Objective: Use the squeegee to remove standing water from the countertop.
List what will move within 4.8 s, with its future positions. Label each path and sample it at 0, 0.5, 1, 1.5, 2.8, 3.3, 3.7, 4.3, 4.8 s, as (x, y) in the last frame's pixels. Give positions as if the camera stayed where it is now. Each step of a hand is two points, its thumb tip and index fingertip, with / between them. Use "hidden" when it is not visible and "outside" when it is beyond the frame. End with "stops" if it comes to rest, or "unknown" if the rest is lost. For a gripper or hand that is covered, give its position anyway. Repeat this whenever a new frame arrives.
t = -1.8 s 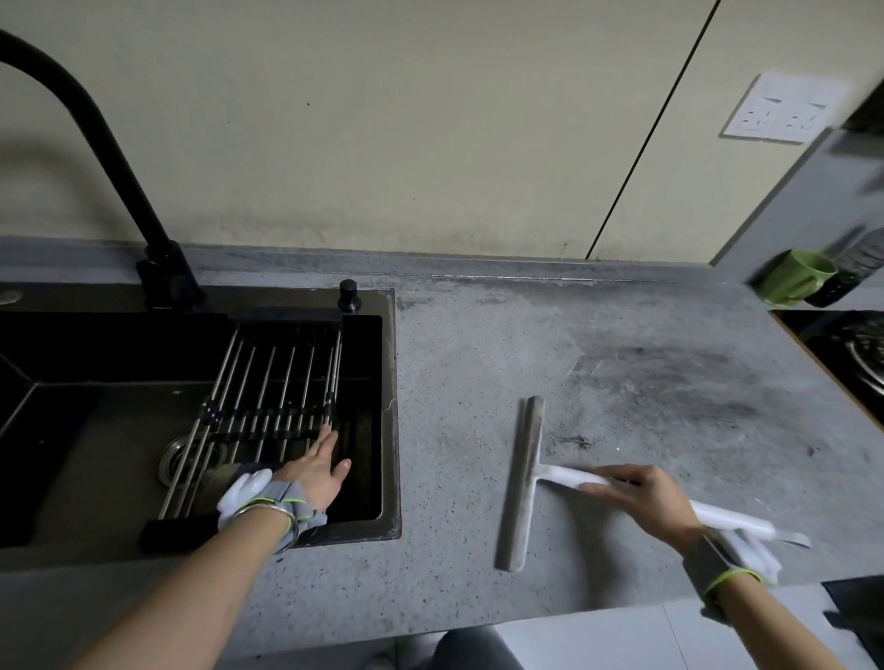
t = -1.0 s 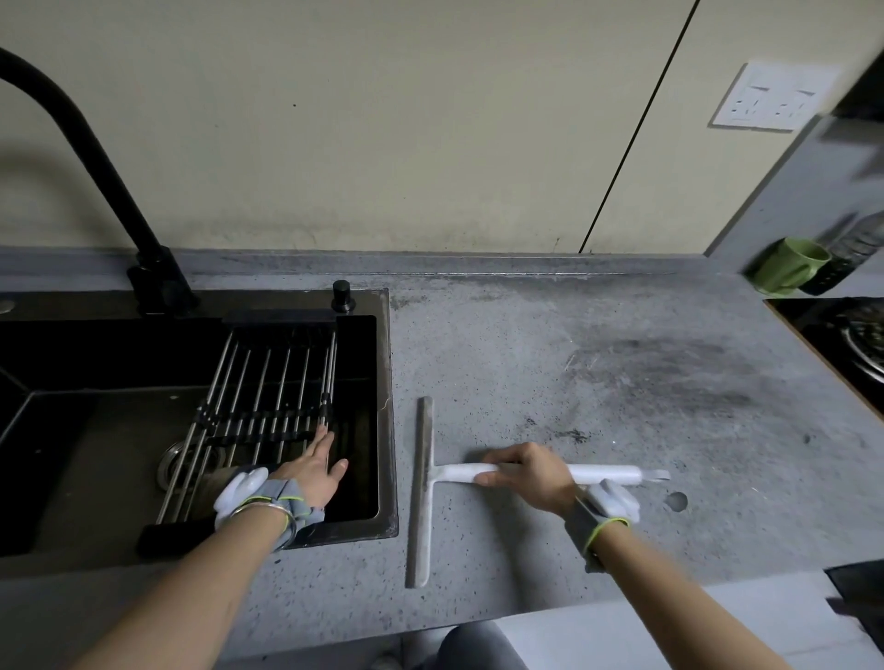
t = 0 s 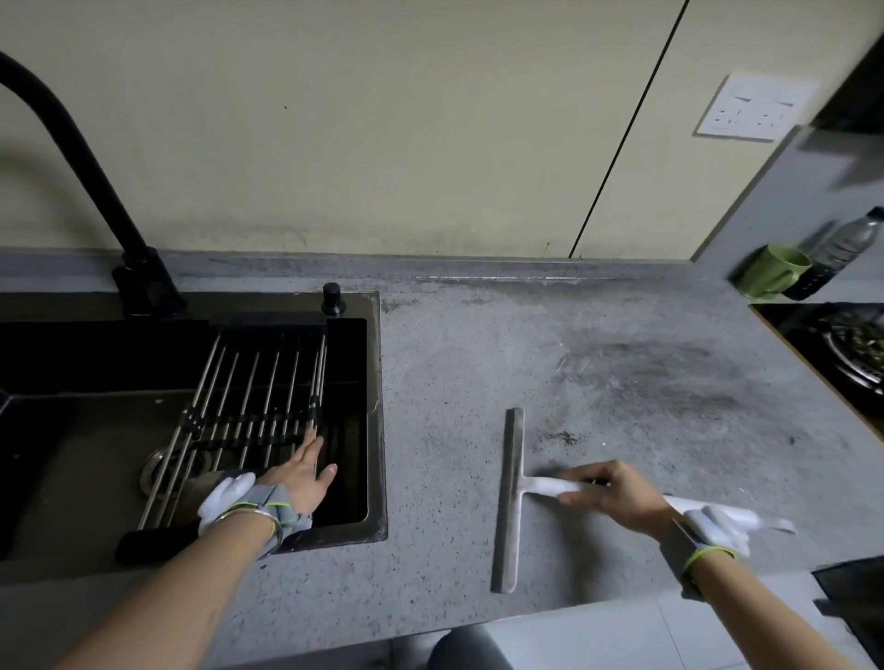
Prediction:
white squeegee: (565, 488) (486, 485) (501, 481) (570, 491) (564, 480) (506, 479) (435, 487) (557, 475) (498, 466)
right hand: (556, 497)/(549, 476) (479, 492)/(467, 477) (495, 486)/(484, 469) (556, 496)/(548, 479) (550, 485)/(544, 468) (491, 481)/(486, 472) (423, 493)/(419, 477) (542, 477)/(537, 464) (485, 468)/(479, 460)

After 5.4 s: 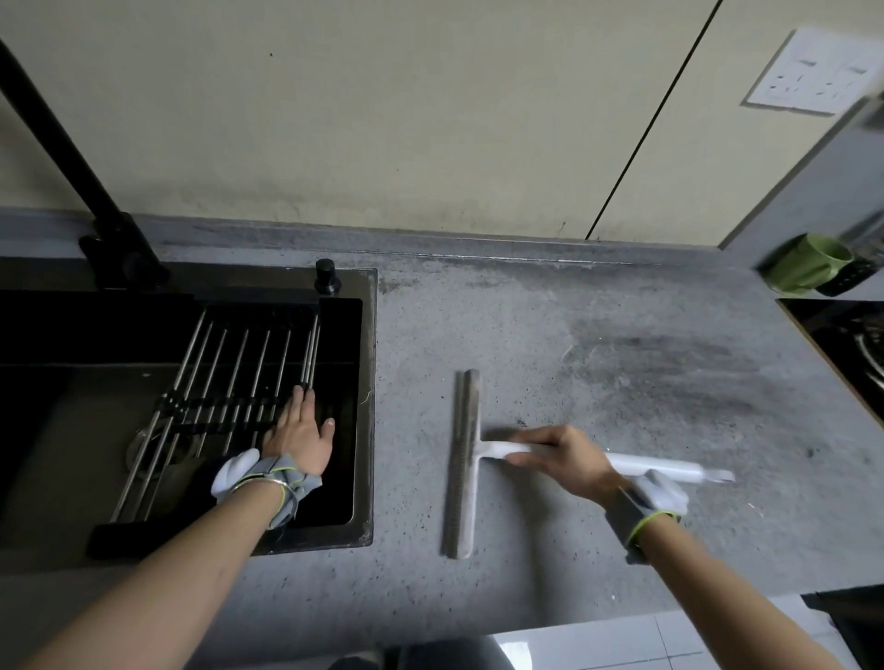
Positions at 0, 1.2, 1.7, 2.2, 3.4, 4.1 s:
white squeegee: (517, 452) (445, 447) (556, 470) (457, 469) (487, 436) (521, 431)
left hand: (327, 414)/(307, 384) (317, 397)/(300, 376) (324, 425)/(305, 382) (320, 423)/(305, 383) (329, 424)/(299, 377) (333, 426)/(301, 378)
right hand: (508, 455)/(503, 440) (438, 457)/(433, 437) (549, 479)/(542, 464) (445, 478)/(439, 460) (478, 442)/(472, 427) (515, 439)/(510, 425)

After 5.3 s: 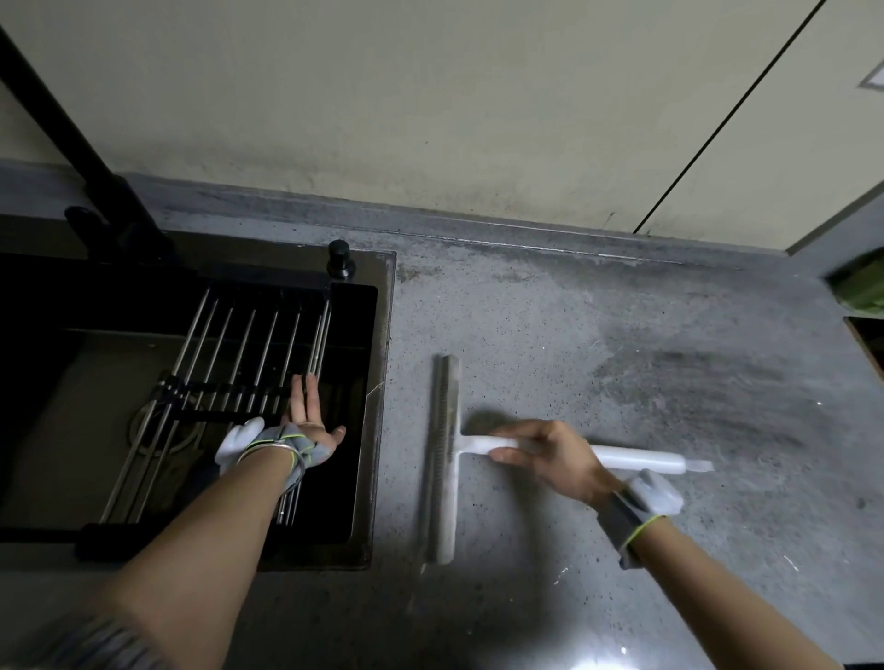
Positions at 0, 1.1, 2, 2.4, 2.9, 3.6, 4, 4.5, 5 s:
white squeegee: (499, 446) (469, 440) (572, 456) (541, 465) (452, 464) (574, 500) (502, 477) (510, 453) (566, 458)
left hand: (341, 426)/(304, 373) (336, 425)/(302, 372) (339, 424)/(303, 371) (339, 423)/(306, 372) (329, 416)/(303, 377) (312, 418)/(303, 388) (311, 418)/(302, 387) (320, 410)/(309, 376) (330, 397)/(324, 360)
right hand: (493, 457)/(487, 436) (464, 450)/(456, 428) (561, 465)/(554, 446) (529, 473)/(525, 455) (444, 469)/(441, 446) (564, 507)/(558, 490) (490, 484)/(485, 464) (502, 462)/(495, 442) (554, 467)/(548, 448)

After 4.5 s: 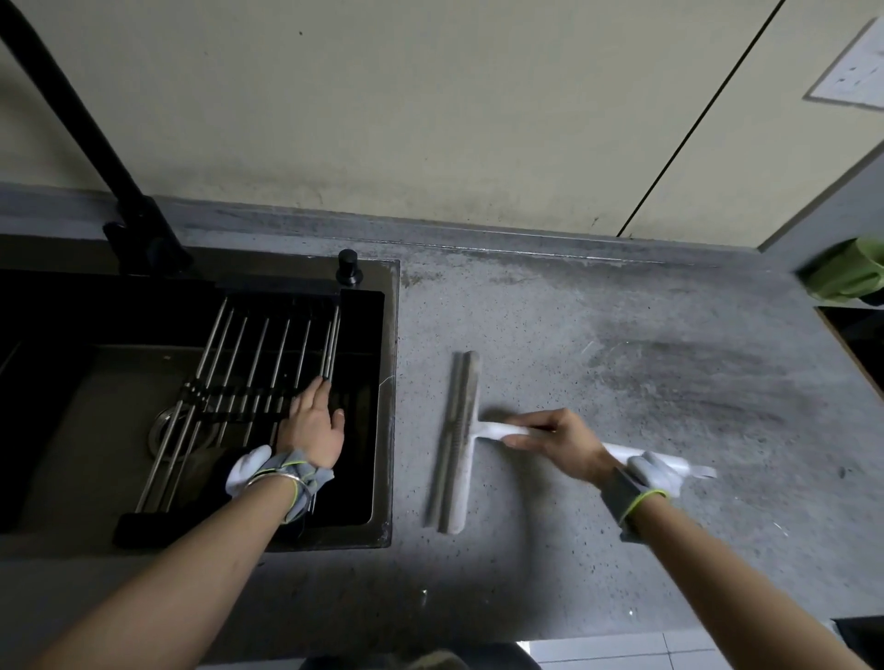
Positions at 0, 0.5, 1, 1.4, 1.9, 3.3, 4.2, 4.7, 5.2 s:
white squeegee: (515, 434) (567, 438) (469, 425) (539, 415) (538, 437) (505, 442) (576, 461) (478, 447) (525, 424)
left hand: (336, 405)/(324, 375) (345, 394)/(338, 360) (346, 402)/(339, 361) (351, 416)/(330, 365) (349, 428)/(326, 373) (352, 440)/(336, 374) (353, 437)/(337, 379) (353, 436)/(337, 379) (348, 422)/(330, 370)
right hand: (509, 442)/(501, 425) (556, 446)/(550, 429) (459, 431)/(456, 416) (533, 424)/(529, 409) (525, 444)/(519, 432) (495, 452)/(489, 435) (566, 467)/(560, 453) (464, 455)/(461, 436) (520, 434)/(517, 416)

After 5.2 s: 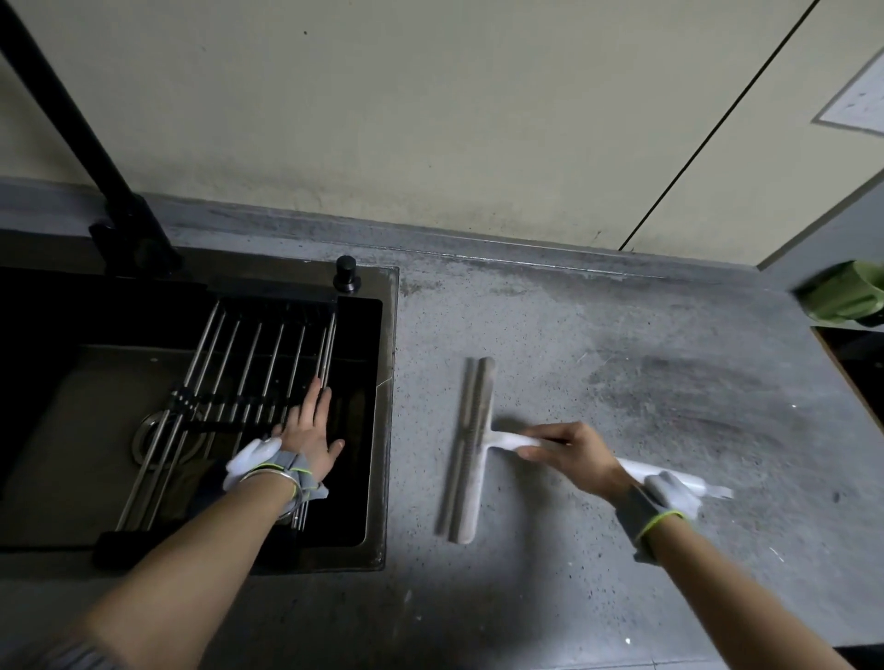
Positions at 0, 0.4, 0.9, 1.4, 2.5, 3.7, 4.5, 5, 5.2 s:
white squeegee: (526, 443) (553, 451) (468, 429) (535, 424) (465, 427) (454, 425) (502, 390) (473, 384) (530, 372)
right hand: (521, 455)/(518, 435) (542, 459)/(538, 443) (456, 437)/(451, 422) (530, 434)/(524, 415) (462, 435)/(457, 416) (454, 432)/(445, 416) (492, 396)/(484, 385) (470, 389)/(464, 378) (523, 375)/(521, 367)

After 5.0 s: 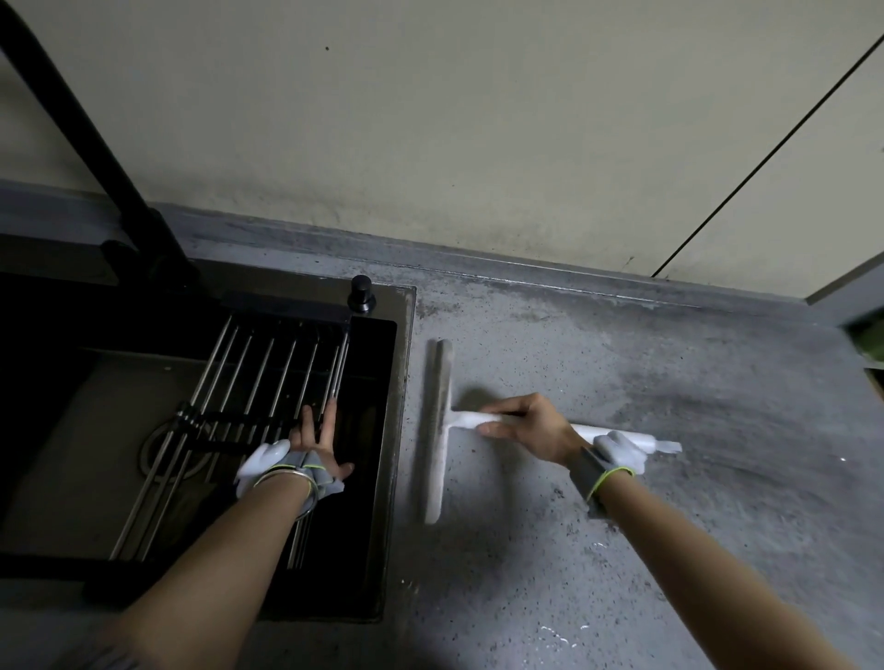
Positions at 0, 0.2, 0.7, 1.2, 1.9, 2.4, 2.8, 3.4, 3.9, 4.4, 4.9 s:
white squeegee: (486, 421) (549, 410) (526, 406) (489, 412) (521, 360) (474, 385) (545, 350) (464, 349) (545, 342) (514, 375) (477, 405)
right hand: (483, 428)/(477, 413) (541, 414)/(538, 404) (518, 411)/(510, 398) (486, 415)/(477, 401) (514, 360)/(509, 354) (471, 389)/(461, 379) (543, 353)/(540, 344) (458, 350)/(454, 342) (546, 348)/(540, 337) (506, 380)/(499, 370) (476, 411)/(466, 395)

